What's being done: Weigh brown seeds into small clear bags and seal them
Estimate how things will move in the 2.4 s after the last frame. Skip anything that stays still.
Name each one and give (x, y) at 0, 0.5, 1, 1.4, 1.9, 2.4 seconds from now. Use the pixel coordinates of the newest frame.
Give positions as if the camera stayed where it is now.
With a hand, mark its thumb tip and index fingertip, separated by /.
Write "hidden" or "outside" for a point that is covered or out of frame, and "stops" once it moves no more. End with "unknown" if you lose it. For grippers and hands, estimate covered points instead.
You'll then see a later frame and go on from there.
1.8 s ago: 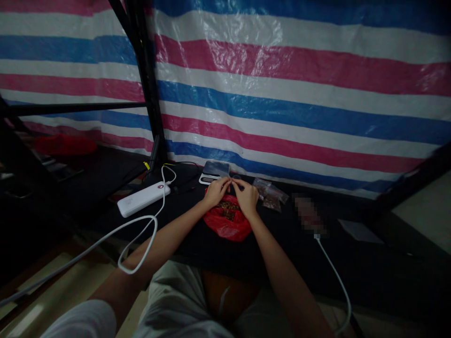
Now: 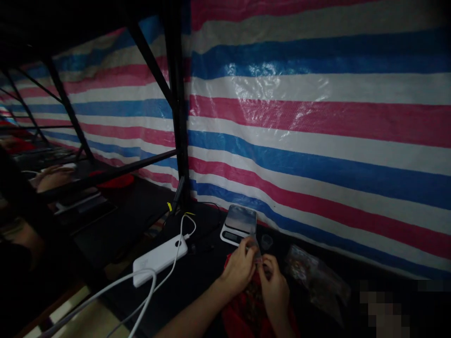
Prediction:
small clear plastic bag: (256, 252) (266, 259) (267, 252) (271, 258) (266, 261) (263, 249)
left hand: (251, 258)/(257, 247) (263, 271)/(271, 250) (275, 272)/(272, 241) (278, 274)/(280, 241) (273, 281)/(274, 251) (267, 261)/(267, 244)
right hand: (258, 258)/(259, 255) (266, 254)/(263, 251) (274, 251)/(268, 247) (279, 253)/(272, 248) (268, 260)/(266, 254) (271, 253)/(268, 247)

